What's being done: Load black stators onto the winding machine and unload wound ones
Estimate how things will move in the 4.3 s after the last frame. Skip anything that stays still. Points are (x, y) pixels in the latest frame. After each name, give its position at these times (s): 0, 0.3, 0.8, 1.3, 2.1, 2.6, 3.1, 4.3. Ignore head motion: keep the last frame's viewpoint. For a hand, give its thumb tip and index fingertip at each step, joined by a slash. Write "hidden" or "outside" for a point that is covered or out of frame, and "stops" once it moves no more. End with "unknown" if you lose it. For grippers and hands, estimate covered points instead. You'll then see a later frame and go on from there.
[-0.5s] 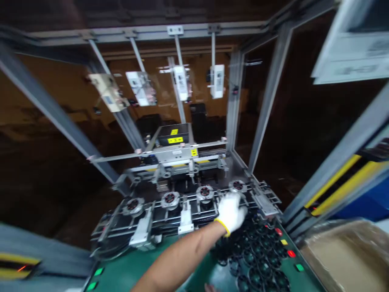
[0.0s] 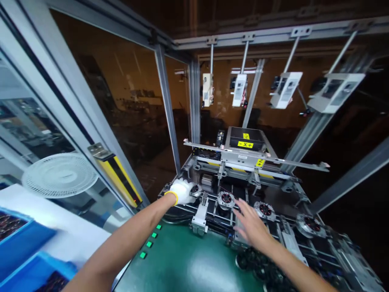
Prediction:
copper-wound stator: (194, 190) (196, 189) (189, 221) (181, 265) hidden hidden hidden (180, 264)
copper-wound stator: (227, 198) (225, 197) (223, 193) (193, 269) stops
copper-wound stator: (265, 209) (265, 209) (265, 209) (265, 209) (265, 207) (267, 208) (234, 253) (172, 290)
copper-wound stator: (311, 224) (311, 224) (311, 224) (311, 224) (308, 220) (316, 218) outside outside
right hand: (238, 228)/(232, 213) (229, 211)/(227, 204) (224, 205)/(224, 205) (192, 286)/(194, 272) (322, 237)/(305, 226) (325, 229)/(316, 226) outside outside

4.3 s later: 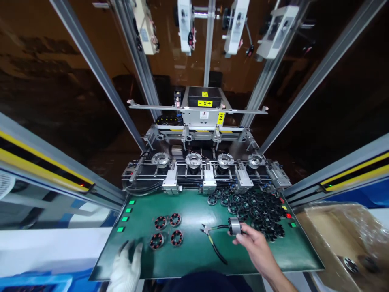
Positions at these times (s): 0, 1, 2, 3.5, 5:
black unwound stator: (234, 226) (165, 156) (160, 158) stops
black unwound stator: hidden hidden hidden (244, 211) (190, 155)
left hand: (137, 242)/(132, 242) (144, 254)/(136, 246) (141, 247)/(136, 241) (146, 243)/(142, 237) (144, 243)/(141, 238)
right hand: (237, 233)/(231, 230) (163, 161)/(164, 160) (161, 164)/(161, 159) (246, 216)/(243, 217) (203, 159)/(200, 152)

